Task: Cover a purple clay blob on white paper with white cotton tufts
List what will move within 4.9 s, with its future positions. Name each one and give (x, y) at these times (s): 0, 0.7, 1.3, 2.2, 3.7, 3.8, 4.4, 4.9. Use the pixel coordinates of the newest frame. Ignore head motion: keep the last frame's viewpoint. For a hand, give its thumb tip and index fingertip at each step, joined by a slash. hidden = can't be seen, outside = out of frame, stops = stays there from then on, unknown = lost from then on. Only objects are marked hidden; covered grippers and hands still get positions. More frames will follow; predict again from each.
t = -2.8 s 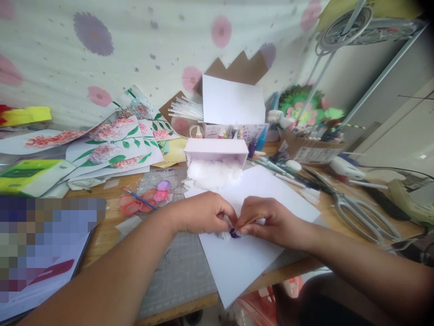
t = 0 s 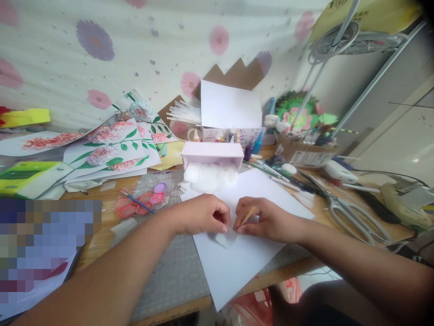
thin wooden-handled craft tool: (247, 216) (243, 221) (242, 200) (196, 177) (236, 213) (238, 213) (243, 211) (246, 211)
white cotton tuft: hidden hidden hidden (183, 177) (218, 208) (219, 211) (227, 229) (228, 235)
left hand: (226, 232)/(226, 233) (227, 231)/(229, 232) (231, 241)/(227, 228) (232, 244)/(220, 245) (218, 199)/(211, 200) (220, 204)/(213, 204) (222, 235)/(218, 232) (224, 233)/(222, 238)
right hand: (239, 233)/(237, 235) (234, 233)/(231, 235) (232, 213)/(235, 217) (189, 182)/(188, 184) (232, 221)/(232, 220) (229, 231)/(228, 230) (237, 225)/(240, 225) (236, 223)/(240, 226)

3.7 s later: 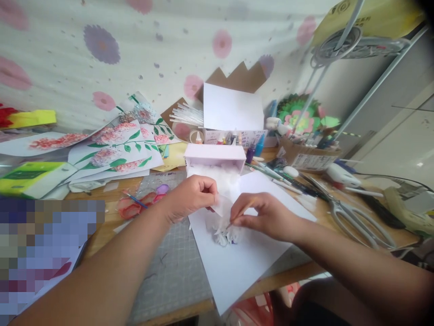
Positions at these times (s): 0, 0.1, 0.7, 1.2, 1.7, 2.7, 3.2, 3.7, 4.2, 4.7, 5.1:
thin wooden-handled craft tool: (239, 216) (241, 215) (246, 214) (249, 214) (237, 226) (242, 220) (245, 198) (247, 184) (247, 213) (238, 222) (235, 223)
white cotton tuft: (221, 210) (222, 213) (229, 232) (230, 238) (225, 239) (225, 238) hidden hidden hidden hidden hidden
white cotton tuft: hidden hidden hidden hidden hidden hidden hidden (235, 188) (231, 243) (228, 237) (227, 238)
left hand: (221, 201)/(213, 202) (222, 207)/(215, 206) (224, 237)/(220, 235) (226, 235)/(224, 240) (224, 234)/(227, 236) (221, 236)/(222, 232) (232, 236)/(223, 231) (228, 233)/(222, 231) (229, 231)/(226, 231) (225, 231)/(229, 231) (224, 230)/(227, 231)
right hand: (234, 224)/(235, 223) (231, 233)/(231, 232) (240, 227)/(243, 228) (239, 226)/(242, 229) (233, 235)/(231, 239) (233, 234)/(234, 235) (239, 204)/(242, 207) (240, 186)/(242, 189) (241, 231)/(245, 234) (235, 233)/(231, 237) (234, 232)/(232, 238)

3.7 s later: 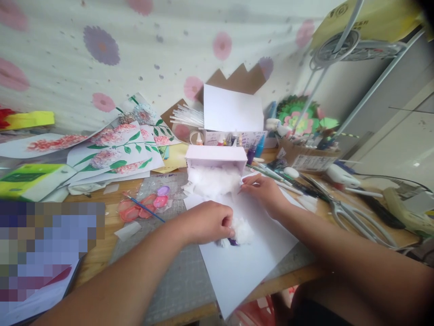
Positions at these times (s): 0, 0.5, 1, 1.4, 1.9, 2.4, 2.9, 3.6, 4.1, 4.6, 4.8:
thin wooden-handled craft tool: (248, 186) (250, 215) (241, 224) (237, 225) (248, 221) (243, 223) (246, 226) (248, 191) (246, 178) (248, 179) (249, 179)
white cotton tuft: (236, 190) (234, 245) (230, 240) (229, 241) (231, 238) (231, 239) (232, 238) hidden hidden hidden hidden
right hand: (241, 187)/(244, 191) (245, 234)/(249, 237) (238, 236)/(234, 239) (236, 234)/(235, 240) (239, 233)/(243, 236) (237, 232)/(237, 237) (241, 238)/(243, 242) (247, 188)/(250, 194) (244, 174)/(247, 179) (245, 175)/(247, 179) (249, 176)/(252, 181)

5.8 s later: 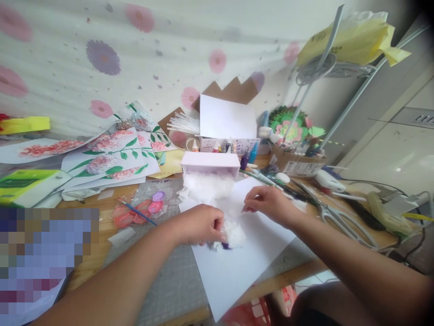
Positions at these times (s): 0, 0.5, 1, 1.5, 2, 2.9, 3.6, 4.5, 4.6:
thin wooden-handled craft tool: (247, 206) (241, 220) (238, 222) (228, 226) (238, 228) (242, 189) (242, 188) (248, 201) (248, 201)
white cotton tuft: (234, 213) (225, 243) (224, 241) (220, 243) (222, 244) hidden hidden hidden hidden
right hand: (245, 201)/(249, 204) (232, 234)/(236, 235) (231, 234)/(232, 237) (228, 238)/(227, 242) (233, 242)/(236, 246) (242, 185)/(244, 188) (241, 184)/(244, 187) (246, 199)/(249, 202) (245, 201)/(247, 203)

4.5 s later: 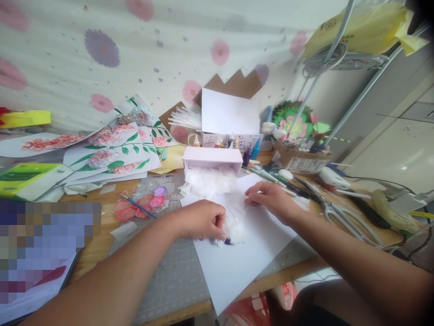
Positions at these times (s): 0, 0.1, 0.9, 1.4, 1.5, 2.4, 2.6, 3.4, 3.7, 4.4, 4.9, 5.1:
thin wooden-handled craft tool: (250, 197) (250, 196) (247, 204) (250, 208) (242, 214) (240, 223) (236, 224) (241, 222) (239, 216) (247, 199) (243, 216) (240, 222)
white cotton tuft: (237, 205) (237, 205) (235, 212) (230, 238) (228, 238) (225, 239) (226, 240) (227, 236) (229, 234) hidden hidden hidden
white cotton tuft: hidden hidden hidden hidden hidden hidden hidden hidden hidden (234, 205) (229, 248) (228, 243)
left hand: (223, 239)/(217, 232) (223, 239)/(217, 232) (224, 240)/(218, 232) (223, 239)/(217, 232) (221, 237)/(218, 232) (225, 243)/(218, 232) (226, 246)/(219, 231) (225, 247)/(219, 231) (230, 246)/(219, 231) (224, 240)/(217, 231) stops
right hand: (247, 195)/(251, 198) (247, 196)/(249, 199) (245, 205)/(243, 207) (242, 216)/(246, 219) (235, 224)/(237, 228) (235, 235)/(236, 239) (232, 234)/(233, 240) (235, 235)/(236, 237) (233, 226)/(237, 228) (241, 198)/(243, 203) (234, 228)/(238, 232) (237, 234)/(234, 238)

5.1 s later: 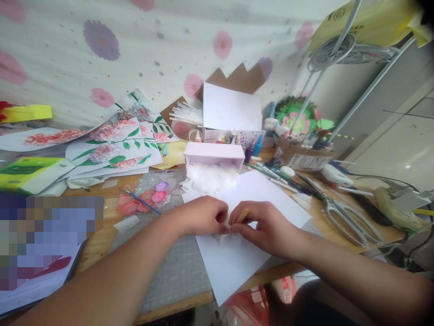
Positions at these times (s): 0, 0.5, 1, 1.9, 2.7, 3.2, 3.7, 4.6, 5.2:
thin wooden-handled craft tool: (241, 216) (242, 225) (237, 227) (244, 213) (243, 176) (249, 181) (243, 175) (251, 186) (243, 226)
white cotton tuft: (229, 237) (226, 239) (224, 237) (231, 227) hidden hidden hidden hidden hidden
white cotton tuft: hidden hidden hidden hidden hidden hidden (231, 179) (239, 191) (226, 234)
right hand: (238, 228)/(235, 232) (237, 235)/(237, 239) (235, 234)/(233, 237) (238, 222)/(243, 224) (240, 171)/(242, 176) (245, 175)/(248, 180) (239, 169)/(241, 174) (247, 183)/(251, 188) (241, 233)/(235, 238)

